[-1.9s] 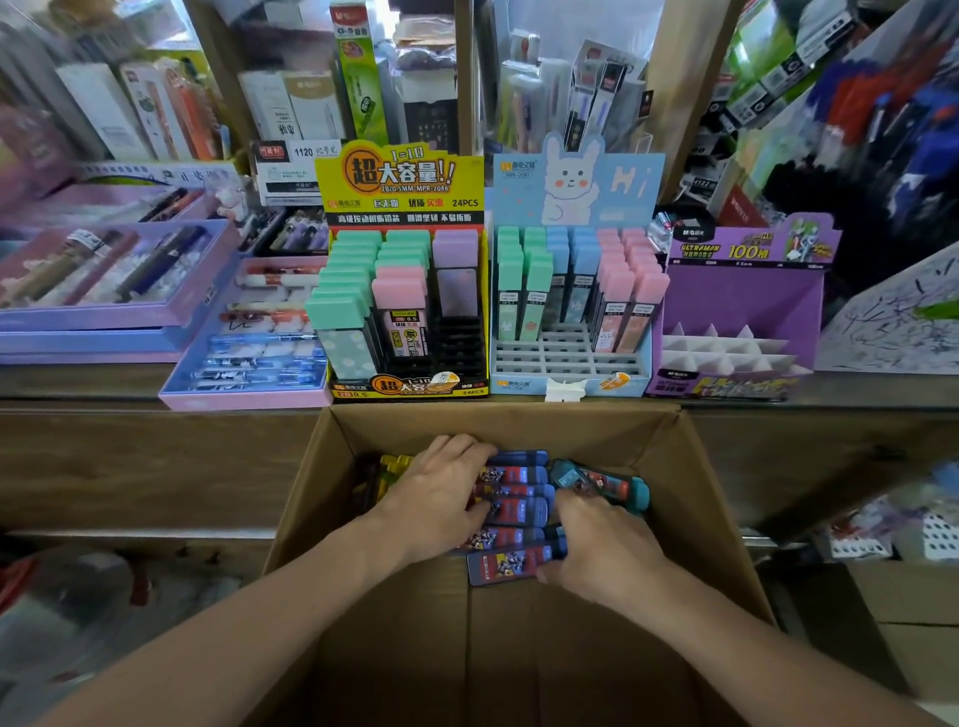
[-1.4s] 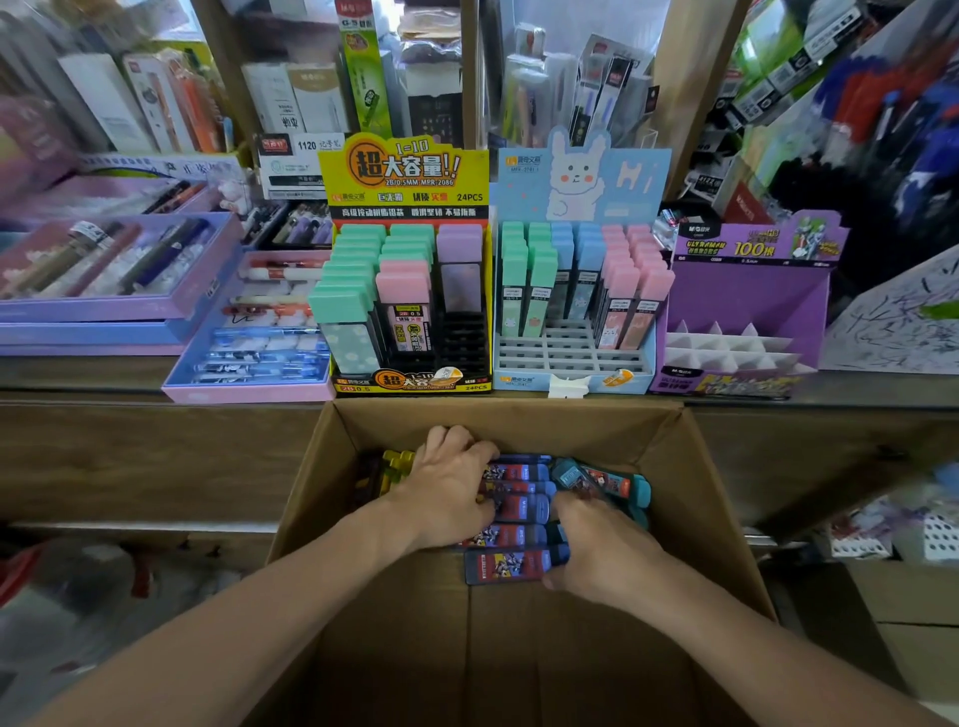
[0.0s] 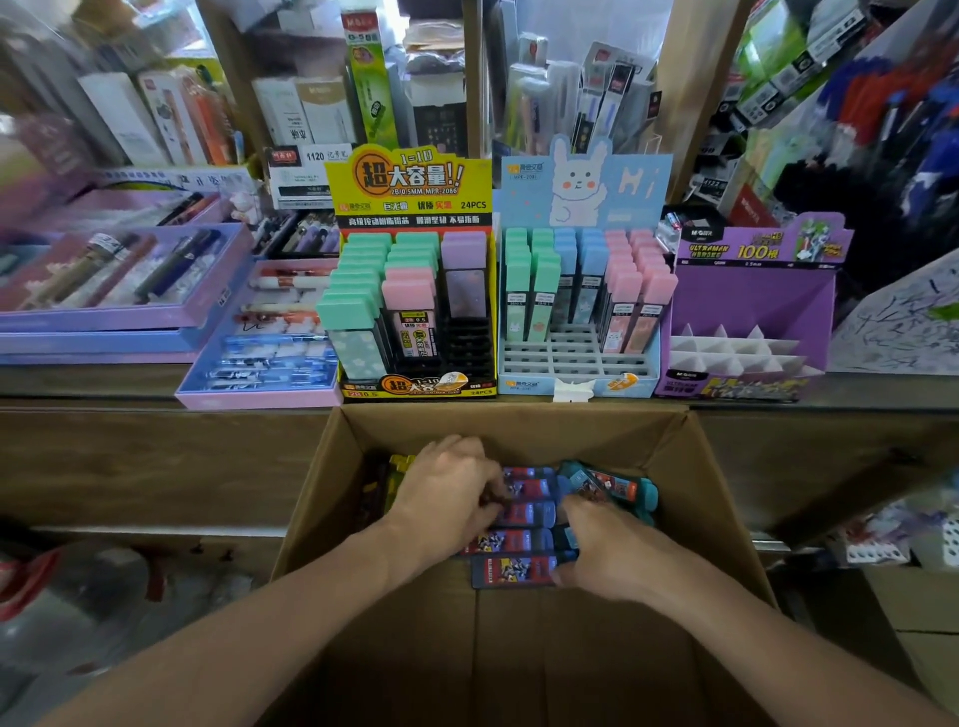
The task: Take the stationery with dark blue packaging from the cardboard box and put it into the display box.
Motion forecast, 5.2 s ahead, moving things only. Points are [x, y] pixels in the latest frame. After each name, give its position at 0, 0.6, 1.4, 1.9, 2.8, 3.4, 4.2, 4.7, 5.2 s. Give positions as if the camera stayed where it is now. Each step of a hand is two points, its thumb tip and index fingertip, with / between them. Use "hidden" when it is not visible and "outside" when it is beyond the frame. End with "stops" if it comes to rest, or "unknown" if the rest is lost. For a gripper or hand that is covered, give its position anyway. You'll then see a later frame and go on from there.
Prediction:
dark blue pencil lead case: [518, 570] [522, 576] [534, 607] [561, 599] [534, 540] [542, 558] [511, 481] [471, 453] [495, 456]
dark blue pencil lead case: [509, 540] [500, 550] [521, 581] [539, 593] [548, 563] [526, 589] [494, 505] [453, 470] [462, 482]
dark blue pencil lead case: [521, 514] [526, 518] hidden hidden hidden hidden [480, 520] [441, 500] [448, 504]
dark blue pencil lead case: hidden hidden [512, 570] [527, 589] [512, 591] [504, 571] [461, 496] [415, 472] [426, 476]
left hand: [506, 494]/[503, 483] [519, 505]/[517, 460] [534, 584]/[504, 546] [543, 607]/[526, 563] [555, 576]/[553, 561] [543, 557]/[544, 541] [519, 475]/[530, 465] [475, 445]/[481, 432] [476, 450]/[481, 442]
right hand: [547, 572]/[542, 523] [574, 608]/[564, 560] [561, 610]/[547, 564] [550, 608]/[542, 569] [544, 557]/[524, 539] [542, 567]/[519, 545] [516, 490]/[513, 460] [495, 418]/[482, 391] [515, 413]/[512, 421]

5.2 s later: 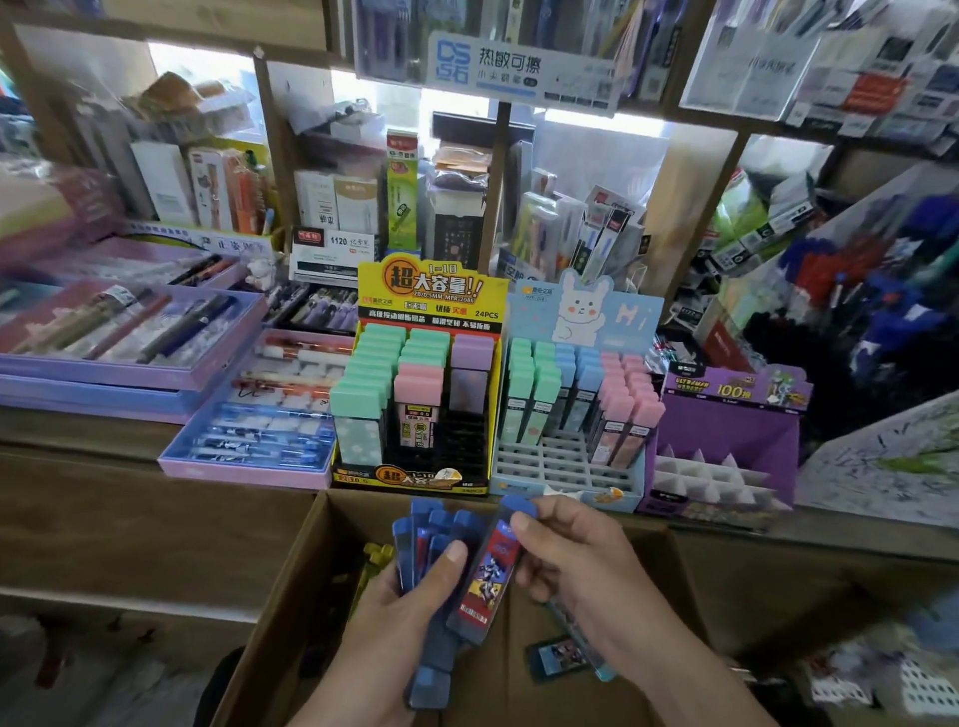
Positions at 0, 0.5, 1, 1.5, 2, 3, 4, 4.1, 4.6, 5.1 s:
dark blue pencil lead case: [491, 570] [655, 518] [738, 417] [689, 428] [684, 425] [707, 409] stops
dark blue pencil lead case: [453, 592] [531, 587] [602, 563] [589, 566] [590, 567] [607, 544] [644, 505] [668, 485] [727, 419] [691, 421]
dark blue pencil lead case: [435, 615] [509, 585] [577, 560] [565, 560] [566, 563] [582, 566] [547, 558] [542, 557] [547, 559] [552, 560]
dark blue pencil lead case: [415, 582] [494, 568] [555, 538] [541, 540] [542, 542] [551, 542] [516, 535] [510, 534] [517, 533] [521, 534]
left hand: [472, 560]/[472, 547] [545, 570]/[558, 570] [607, 548]/[611, 534] [592, 545]/[590, 530] [596, 543]/[597, 531] [613, 552]/[613, 548] [565, 516]/[565, 523] [558, 515]/[566, 527] [570, 541]/[566, 528] [578, 556]/[581, 540]
right hand: [510, 523]/[506, 530] [666, 495]/[655, 490] [752, 419]/[748, 401] [691, 433]/[693, 426] [687, 421]/[687, 450] [619, 477]/[618, 497] [658, 463]/[643, 469] [693, 455]/[677, 455] [753, 415]/[746, 401] [696, 427]/[696, 410]

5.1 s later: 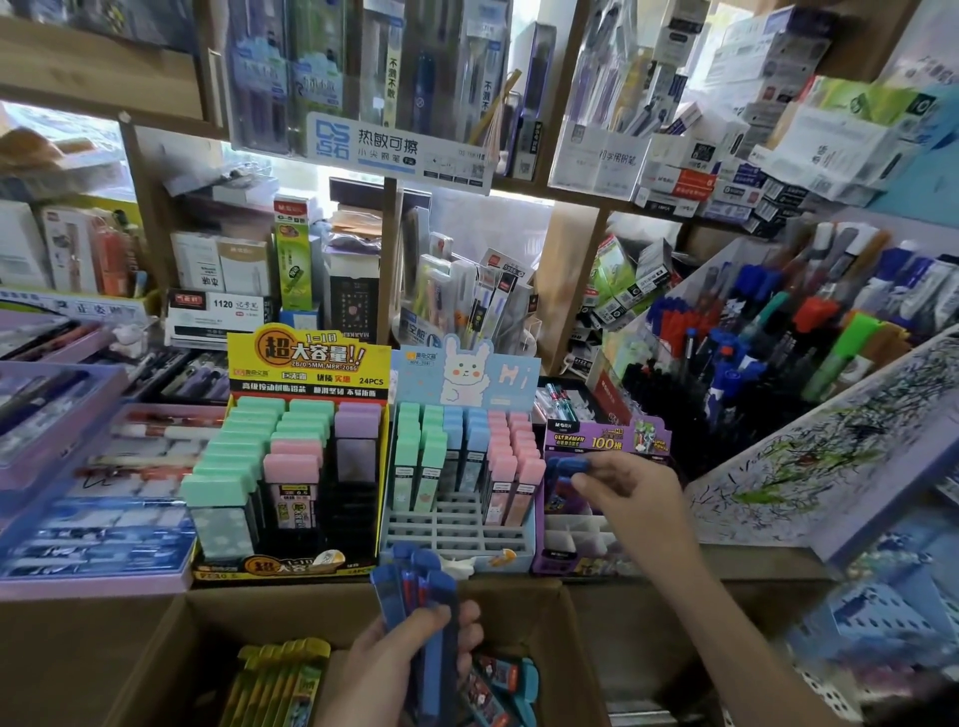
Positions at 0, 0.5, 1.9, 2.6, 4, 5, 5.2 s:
dark blue pencil lead case: [436, 642] [445, 635] [477, 601] [534, 534] [572, 485] [559, 493] [559, 493]
dark blue pencil lead case: hidden [426, 620] [439, 630] [424, 620] [431, 630] [444, 630] [453, 625]
dark blue pencil lead case: hidden hidden [425, 621] [405, 611] [413, 616] [420, 610] [427, 608]
left hand: [459, 635]/[470, 612] [459, 609]/[473, 609] [485, 618]/[490, 619] [437, 606]/[452, 599] [444, 612]/[455, 598] [455, 612]/[463, 592] [459, 605]/[468, 590]
right hand: [575, 480]/[572, 464] [567, 482]/[573, 512] [499, 554]/[481, 544] [559, 514]/[550, 509] [586, 486]/[583, 474] [576, 491]/[581, 495] [527, 524]/[524, 530]

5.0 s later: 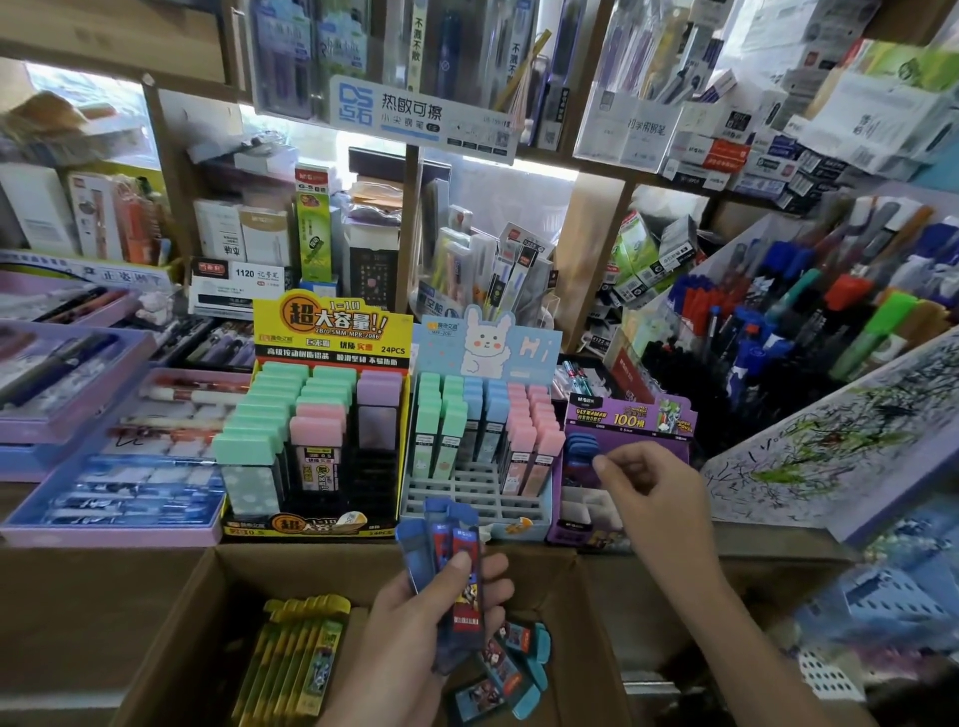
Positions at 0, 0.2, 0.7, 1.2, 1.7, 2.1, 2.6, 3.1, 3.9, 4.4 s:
dark blue pencil lead case: [466, 588] [476, 583] [487, 568] [629, 449] [628, 452] [617, 455] [607, 460] [608, 460] [616, 450] [616, 450]
dark blue pencil lead case: [441, 570] [449, 568] [446, 570] [448, 570] [451, 574] [454, 575] [456, 577] [464, 573] [497, 561] [639, 460]
dark blue pencil lead case: [423, 582] [425, 581] [425, 587] [423, 584] [424, 584] [427, 587] [430, 589] [431, 589] stops
left hand: [475, 572]/[481, 555] [480, 565]/[487, 553] [470, 550]/[482, 562] [458, 555]/[482, 561] [461, 561]/[481, 560] [467, 574]/[488, 570] [470, 581]/[490, 576] [472, 581]/[475, 561] [477, 572]/[486, 569] [461, 565]/[471, 566]
right hand: [595, 463]/[600, 467] [547, 492]/[544, 497] [504, 524]/[504, 541] [650, 445]/[646, 440] [646, 446]/[642, 437] [630, 451]/[625, 448] [617, 457]/[622, 493] [618, 460]/[623, 476] [516, 524]/[514, 537] [662, 454]/[656, 449]

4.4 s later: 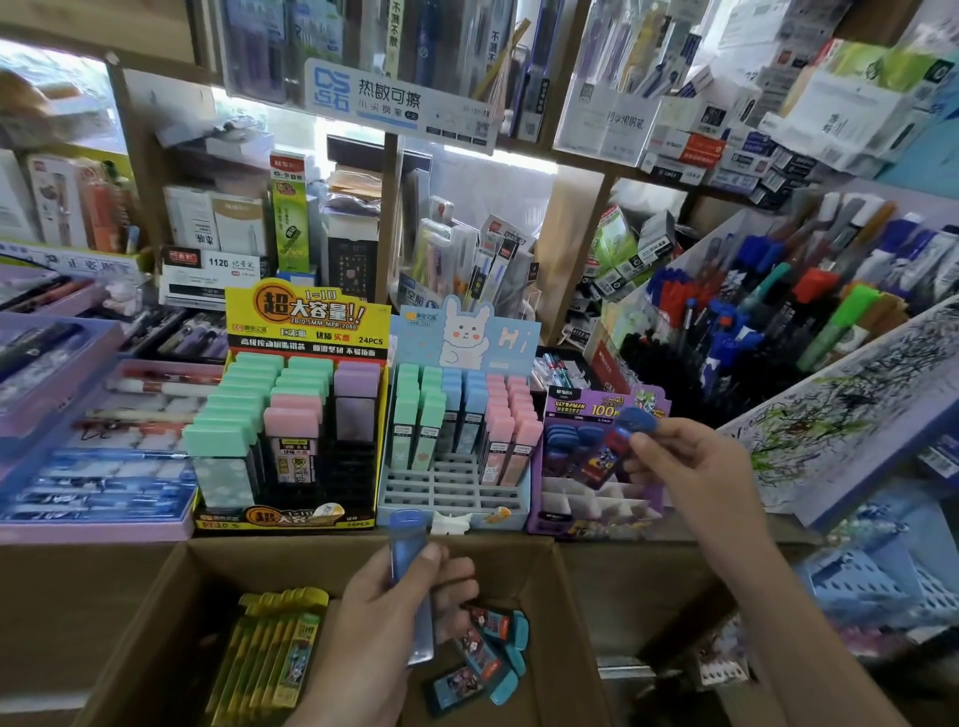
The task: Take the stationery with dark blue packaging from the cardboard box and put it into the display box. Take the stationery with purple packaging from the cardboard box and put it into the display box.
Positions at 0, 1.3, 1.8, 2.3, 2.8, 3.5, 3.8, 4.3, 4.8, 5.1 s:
dark blue pencil lead case: [613, 448] [589, 447] stops
dark blue pencil lead case: [412, 585] [423, 588] [461, 600] [585, 479] [606, 448] [586, 459] stops
teal pencil lead case: [485, 660] [485, 660] [485, 660] [485, 660] [485, 660] [485, 660] [485, 660] [491, 658] [509, 661] [480, 680]
left hand: [438, 553]/[448, 555] [419, 547]/[454, 556] [471, 584]/[477, 566] [453, 584]/[458, 562] [456, 597]/[458, 585] [490, 675]/[467, 652] [475, 685]/[458, 666] [459, 642]/[470, 580] [467, 636]/[464, 599] [465, 648]/[454, 629]
right hand: [636, 443]/[631, 437] [591, 461]/[591, 479] [477, 549]/[473, 560] [611, 466]/[601, 460] [631, 436]/[623, 429] [597, 457]/[603, 454] [606, 470]/[608, 470] [505, 658]/[509, 617] [483, 718]/[480, 684] [483, 701]/[487, 669]

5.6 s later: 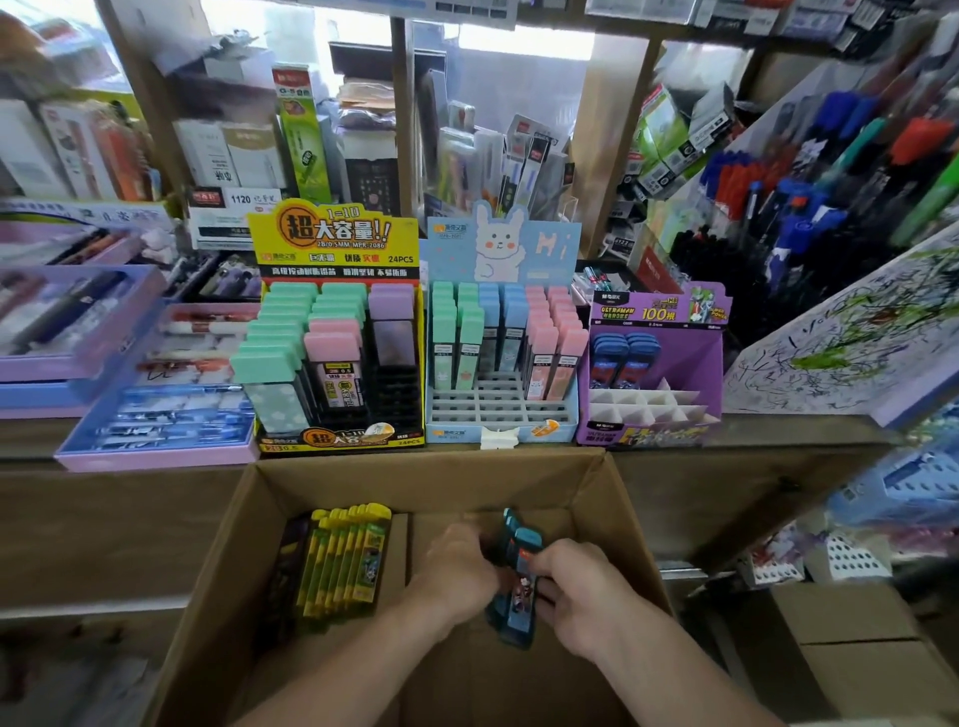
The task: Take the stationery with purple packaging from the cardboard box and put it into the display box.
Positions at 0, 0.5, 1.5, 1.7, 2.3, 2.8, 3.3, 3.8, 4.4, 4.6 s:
teal pencil lead case: [521, 588] [528, 587] [532, 521] [543, 503] [598, 446] [705, 341] [685, 345] [665, 358] stops
bunch of teal pencil lead cases: [508, 573] [511, 574] [500, 512] [502, 497] [499, 482] stops
left hand: [517, 572]/[506, 543] [516, 566]/[516, 561] [519, 504]/[525, 493] [518, 486]/[528, 482] [511, 475]/[516, 473] stops
right hand: [529, 581]/[534, 553] [523, 577]/[523, 552] [518, 502]/[500, 484] [524, 479]/[521, 461] [590, 429]/[595, 430] [724, 342]/[719, 330] [701, 344]/[694, 333] [675, 358]/[691, 395] [677, 356]/[679, 382] [685, 352]/[686, 375]

